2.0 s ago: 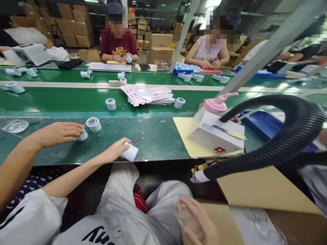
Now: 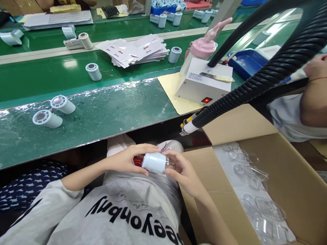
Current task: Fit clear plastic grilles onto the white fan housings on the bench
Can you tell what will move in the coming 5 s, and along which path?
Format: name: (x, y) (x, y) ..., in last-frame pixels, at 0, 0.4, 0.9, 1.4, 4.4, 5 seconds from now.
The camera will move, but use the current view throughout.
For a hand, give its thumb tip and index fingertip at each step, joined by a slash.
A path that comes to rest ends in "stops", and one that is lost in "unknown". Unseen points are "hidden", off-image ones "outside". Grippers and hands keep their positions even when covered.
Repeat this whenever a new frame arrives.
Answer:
white fan housing: (154, 162) (154, 164) (156, 168) (155, 169) (94, 65) (94, 65)
white fan housing: (48, 119) (48, 119) (48, 119) (48, 119) (108, 149) (148, 155)
clear plastic grille: (168, 165) (164, 168) (166, 170) (165, 173) hidden hidden
left hand: (148, 178)/(163, 150) (147, 177)/(163, 151) (148, 181)/(165, 155) (147, 184)/(164, 156) (111, 136)/(117, 143) (155, 164)/(156, 150)
right hand: (163, 168)/(161, 155) (166, 161)/(161, 156) (167, 172)/(163, 160) (168, 160)/(161, 163) unknown

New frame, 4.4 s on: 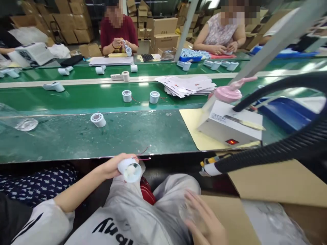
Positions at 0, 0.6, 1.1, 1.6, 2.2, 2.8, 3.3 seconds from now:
white fan housing: (130, 169) (165, 187) (172, 193) (170, 198) (171, 203) (171, 207) (171, 206)
clear plastic grille: hidden (177, 197) (181, 207) (181, 210) (181, 210) (180, 215) (179, 214)
left hand: (132, 157)/(134, 164) (168, 199)/(171, 183) (167, 206)/(174, 180) (163, 213)/(176, 184) (160, 218)/(181, 191) (158, 221)/(182, 194) (160, 220)/(182, 196)

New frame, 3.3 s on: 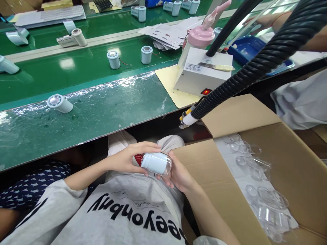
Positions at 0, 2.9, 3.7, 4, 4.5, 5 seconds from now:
white fan housing: (155, 163) (137, 47) stops
white fan housing: (60, 103) (116, 124) (152, 152) (152, 151) (153, 155) (153, 156)
clear plastic grille: hidden (190, 156) (168, 156) (167, 160) stops
left hand: (150, 177)/(164, 151) (116, 115)/(124, 121) (153, 166)/(160, 144) (153, 164)/(157, 141) (149, 171)/(162, 144) (149, 172)/(163, 146)
right hand: (168, 148)/(153, 162) (180, 160)/(176, 145) (163, 148)/(167, 157) (158, 163)/(156, 153) (160, 166)/(161, 151) (165, 158)/(162, 150)

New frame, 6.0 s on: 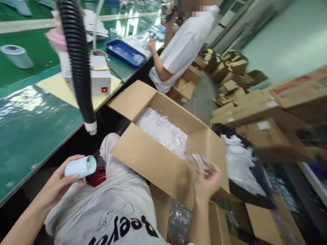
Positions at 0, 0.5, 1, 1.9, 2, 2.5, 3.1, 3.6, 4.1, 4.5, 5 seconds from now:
white fan housing: (80, 167) (93, 164) (78, 177) (90, 172) (92, 173) (95, 174) (94, 180) (95, 182) (98, 182) (99, 181) (96, 183)
clear plastic grille: (201, 164) (186, 146) hidden hidden hidden hidden hidden hidden hidden hidden hidden
clear plastic grille: hidden hidden (170, 128) (103, 167) (102, 168) (103, 175) (102, 176) (99, 177) (101, 181) (101, 178) (97, 182)
left hand: (83, 170)/(83, 158) (96, 156)/(98, 154) (72, 168)/(79, 161) (94, 182)/(90, 162) (96, 187)/(92, 162) (91, 190)/(93, 162) (90, 202)/(90, 166) (89, 204)/(89, 169) (90, 207)/(89, 172) (90, 201)/(90, 171) (86, 209)/(88, 168)
right hand: (199, 168)/(205, 166) (191, 141)/(187, 145) (168, 123)/(171, 129) (96, 175)/(99, 176) (95, 170)/(100, 176) (99, 183)/(91, 175) (97, 187)/(93, 170) (92, 177)/(95, 169) (93, 168)/(100, 175) (96, 165)/(98, 179) (98, 192)/(87, 175)

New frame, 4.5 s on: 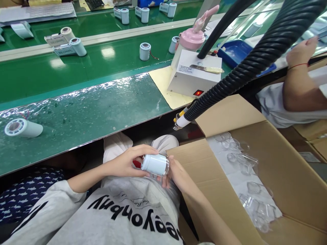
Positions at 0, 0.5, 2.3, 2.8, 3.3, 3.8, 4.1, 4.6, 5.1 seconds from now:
white fan housing: (155, 165) (154, 165) hidden (107, 59) stops
white fan housing: (24, 129) (24, 129) (24, 129) (24, 129) (107, 136) (149, 150) (152, 155) (153, 156) (154, 161)
clear plastic grille: hidden hidden hidden hidden (176, 160) (164, 154) (168, 158) (165, 163) (169, 164)
right hand: (167, 152)/(156, 164) (160, 176)/(157, 155) unknown

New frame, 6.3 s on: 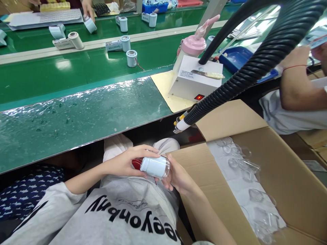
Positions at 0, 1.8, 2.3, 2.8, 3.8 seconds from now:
white fan housing: (154, 167) hidden (94, 58) stops
white fan housing: hidden hidden (68, 113) (111, 127) (143, 152)
clear plastic grille: hidden (273, 201) (240, 180) (195, 153) (158, 157)
right hand: (165, 151)/(153, 165) (265, 192)/(269, 193) unknown

